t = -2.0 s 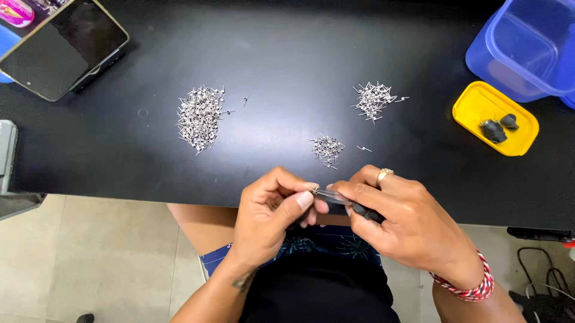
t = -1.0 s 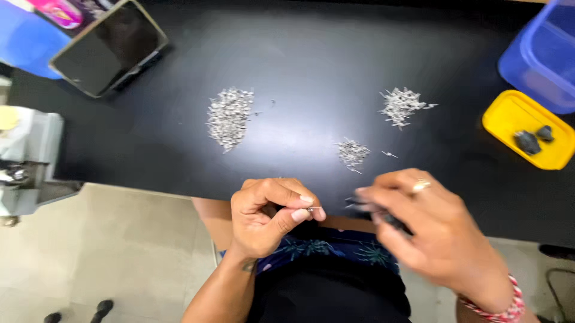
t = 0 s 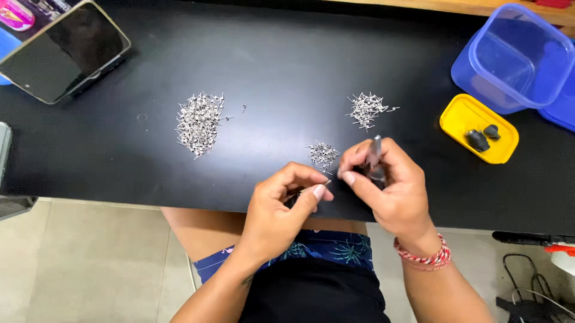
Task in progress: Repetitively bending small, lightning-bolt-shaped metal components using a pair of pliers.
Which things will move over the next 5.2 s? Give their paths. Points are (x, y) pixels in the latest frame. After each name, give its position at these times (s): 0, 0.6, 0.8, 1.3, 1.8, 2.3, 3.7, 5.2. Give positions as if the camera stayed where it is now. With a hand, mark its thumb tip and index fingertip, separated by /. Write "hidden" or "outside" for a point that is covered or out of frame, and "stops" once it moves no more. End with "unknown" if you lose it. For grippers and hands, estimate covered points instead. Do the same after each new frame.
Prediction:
black-handled pliers: (376, 163) (359, 177) (353, 187) (336, 187) (340, 195) (341, 201) (339, 212) (376, 167)
black-handled pin tool with brass collar: (295, 197) (296, 201) (290, 208) (286, 208) (277, 192) (277, 211) (243, 216) hidden
small metal lightning-bolt component: (340, 175) (327, 187) (307, 173) (302, 173) (301, 177) (305, 183) (282, 211) hidden
left hand: (321, 188)/(326, 180) (323, 191)/(324, 179) (301, 178)/(308, 176) (297, 177)/(303, 177) (304, 186)/(296, 174) (299, 194)/(297, 188) (279, 210)/(279, 208) (327, 190)/(333, 182)
right hand: (341, 172)/(350, 168) (328, 192)/(335, 182) (342, 192)/(337, 180) (337, 189)/(317, 176) (338, 199)/(325, 181) (338, 203)/(323, 187) (335, 215)/(320, 192) (337, 180)/(349, 170)

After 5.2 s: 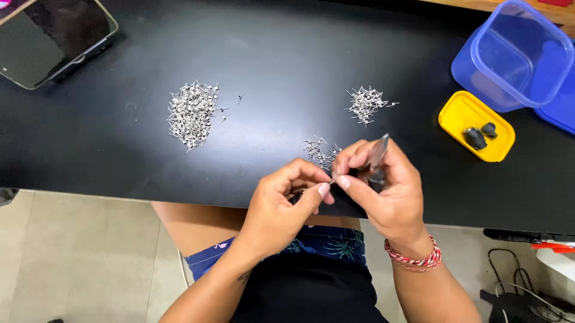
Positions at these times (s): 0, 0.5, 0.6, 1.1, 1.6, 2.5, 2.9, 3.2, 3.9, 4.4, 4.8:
black-handled pliers: (376, 164) (361, 174) (349, 184) (340, 185) (339, 196) (356, 157) (380, 163) (376, 165) (352, 188) (342, 187) (342, 187)
black-handled pin tool with brass collar: hidden hidden hidden hidden (276, 196) (209, 164) (303, 196) (300, 196) (284, 205) (286, 213) (289, 187)
small metal lightning-bolt component: (332, 181) (314, 170) (304, 167) (304, 171) (304, 180) hidden hidden hidden hidden hidden hidden
small metal lightning-bolt component: hidden hidden hidden hidden hidden hidden (339, 180) (336, 180) (300, 168) (307, 172) (305, 171)
left hand: (324, 187)/(331, 178) (306, 177)/(314, 170) (298, 172)/(304, 170) (299, 176)/(301, 172) (301, 192)/(299, 181) (219, 159)/(208, 123) (327, 188)/(333, 182) (326, 190)/(326, 185) (294, 174)/(299, 170) (303, 184)/(315, 166) (306, 186)/(313, 172)
right hand: (336, 176)/(348, 167) (342, 182)/(340, 172) (341, 189)/(333, 175) (341, 188)/(324, 174) (342, 198)/(323, 184) (368, 155)/(353, 154) (350, 174)/(362, 169) (345, 176)/(355, 170) (341, 195)/(334, 174) (342, 191)/(328, 173) (341, 190)/(329, 174)

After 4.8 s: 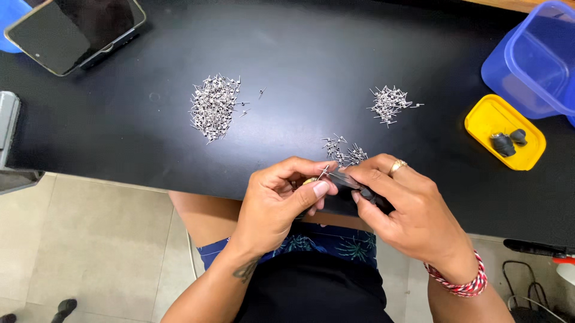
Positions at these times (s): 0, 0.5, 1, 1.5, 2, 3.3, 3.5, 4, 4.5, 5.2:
black-handled pliers: (361, 188) (354, 194) (356, 200) (388, 180) (345, 142) (350, 184) (348, 183) (346, 194) (351, 198) (347, 200)
black-handled pin tool with brass collar: (307, 185) (291, 189) (289, 200) (269, 203) hidden (291, 201) (290, 202) (290, 202) (293, 222) hidden
small metal lightning-bolt component: hidden hidden hidden hidden hidden (308, 164) (309, 166) (308, 175) (313, 182) (311, 190)
left hand: (324, 185)/(332, 171) (318, 182)/(312, 172) (316, 192)/(314, 188) (279, 172)/(280, 166) (247, 160)/(246, 142) (300, 169)/(307, 168) (303, 171)/(308, 169) (301, 172)/(301, 179) (310, 194)/(302, 193) (305, 191)/(307, 188)
right hand: (360, 192)/(348, 175) (353, 201)/(340, 180) (357, 205)/(339, 188) (376, 186)/(372, 174) (361, 149)/(343, 137) (351, 189)/(330, 172) (348, 189)/(329, 171) (347, 198)/(332, 182) (354, 199)/(334, 189) (352, 200)/(332, 180)

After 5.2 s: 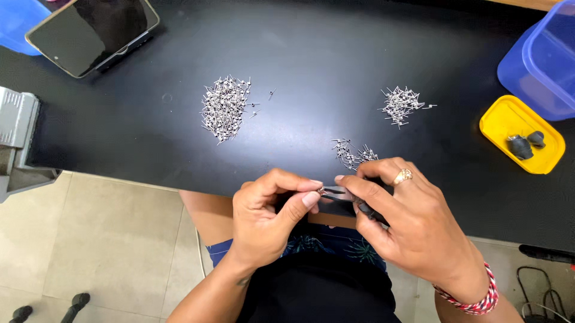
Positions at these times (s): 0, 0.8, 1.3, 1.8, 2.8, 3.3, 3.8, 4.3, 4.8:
black-handled pliers: (357, 201) (411, 166) (413, 155) (409, 174) (365, 201) (370, 206) (379, 200) (366, 217) (409, 164)
black-handled pin tool with brass collar: hidden hidden (294, 177) (337, 196) (308, 207) (311, 230) (300, 221) (289, 211) (283, 186)
small metal lightning-bolt component: hidden hidden hidden (366, 186) (330, 182) (334, 191) (328, 185) (328, 211) hidden
left hand: (314, 192)/(316, 188) (201, 126)/(203, 127) (306, 175)/(315, 162) (360, 193)/(353, 179) (323, 173)/(325, 185) (332, 202)/(318, 201) (327, 191)/(325, 184) (323, 210)/(322, 210) (234, 139)/(222, 133)
right hand: (362, 201)/(341, 181) (406, 169)/(402, 160) (396, 160)/(400, 150) (373, 189)/(387, 177) (369, 203)/(350, 191) (371, 208)/(354, 193) (379, 200)/(362, 181) (373, 214)/(351, 201) (403, 168)/(403, 160)

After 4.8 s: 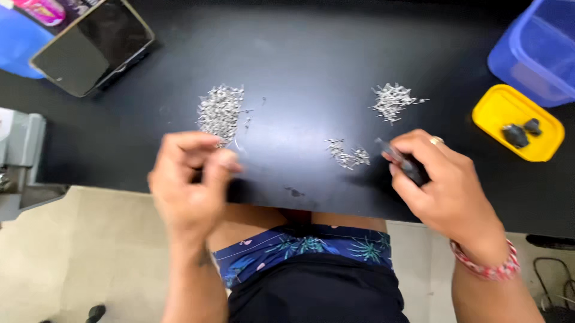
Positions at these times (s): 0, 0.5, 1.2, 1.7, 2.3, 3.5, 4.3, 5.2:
black-handled pliers: (401, 161) (359, 147) (402, 159) (387, 178) (370, 180) (361, 198) (366, 202) (358, 208)
black-handled pin tool with brass collar: (276, 190) (272, 171) (323, 189) (312, 201) (312, 203) (293, 201) (308, 220) hidden
small metal lightning-bolt component: hidden hidden (362, 175) (331, 162) (332, 165) (323, 180) (327, 188) (319, 201)
left hand: (226, 148)/(213, 142) (279, 174)/(281, 158) (356, 180)/(354, 180) (326, 166)/(327, 164) (326, 171)/(328, 165) (315, 185)/(315, 182) (321, 195)/(323, 192) (314, 202)/(314, 201)
right hand: (395, 165)/(394, 157) (371, 154)/(358, 139) (368, 171)/(384, 166) (378, 184)/(371, 171) (369, 186)/(354, 170) (366, 201)/(345, 185) (370, 205)/(349, 191) (365, 207)/(340, 196)

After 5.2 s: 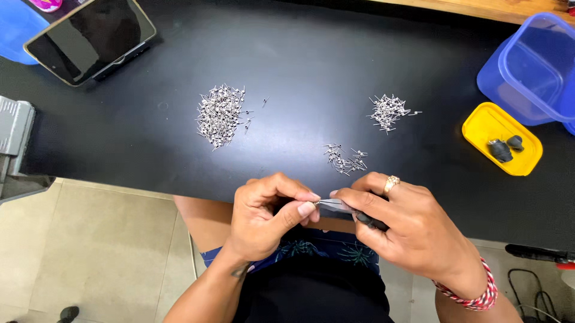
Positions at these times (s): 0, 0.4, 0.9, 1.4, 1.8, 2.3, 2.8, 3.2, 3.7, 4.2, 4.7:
black-handled pliers: (354, 211) (397, 166) (370, 153) (389, 163) (400, 168) (388, 169) (353, 184) (349, 198) (356, 205) (362, 198) (351, 215)
black-handled pin tool with brass collar: hidden hidden (260, 158) (297, 185) (316, 191) (308, 192) (299, 203) (293, 204) (298, 228) (285, 219) (271, 209)
small metal lightning-bolt component: hidden hidden hidden hidden (363, 174) (340, 176) (316, 168) (315, 181) (319, 191) (313, 182) (313, 209)
left hand: (312, 204)/(312, 202) (214, 117)/(204, 126) (264, 161)/(269, 143) (308, 184)/(321, 174) (336, 186)/(346, 174) (329, 183)/(338, 176) (310, 173)/(314, 172) (307, 172)/(308, 184) (316, 200)/(301, 199) (312, 189)/(310, 178) (308, 209)/(308, 207)
right hand: (361, 210)/(337, 199) (393, 169)/(387, 163) (381, 160)/(366, 150) (395, 166)/(382, 158) (366, 172)/(374, 165) (363, 181)/(366, 169) (353, 189)/(336, 171) (353, 202)/(334, 185) (356, 207)/(337, 194) (364, 201)/(348, 180) (352, 211)/(333, 199)

